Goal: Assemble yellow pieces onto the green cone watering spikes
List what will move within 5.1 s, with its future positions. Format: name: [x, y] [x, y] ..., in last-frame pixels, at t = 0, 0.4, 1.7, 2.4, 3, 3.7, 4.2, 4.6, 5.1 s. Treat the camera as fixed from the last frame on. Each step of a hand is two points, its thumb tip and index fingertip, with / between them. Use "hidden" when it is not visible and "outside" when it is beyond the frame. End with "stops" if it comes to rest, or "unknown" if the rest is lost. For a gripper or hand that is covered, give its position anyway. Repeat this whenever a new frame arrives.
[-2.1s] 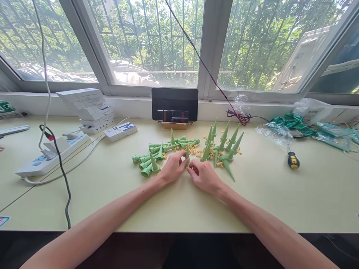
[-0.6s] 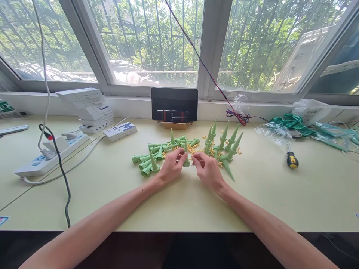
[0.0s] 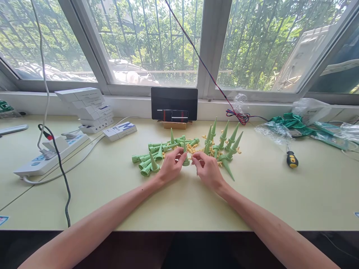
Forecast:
left hand: [187, 153]/[187, 156] [187, 154]/[187, 156] [188, 158]/[188, 159] [188, 157]/[189, 159] [189, 162]/[193, 153] [193, 166]/[194, 152] [191, 161]/[190, 153] stops
right hand: [193, 158]/[192, 161] [193, 160]/[192, 163] [193, 162]/[196, 168] [192, 162]/[196, 169] [192, 159]/[195, 169] [193, 157]/[195, 166] [193, 156]/[193, 159] stops

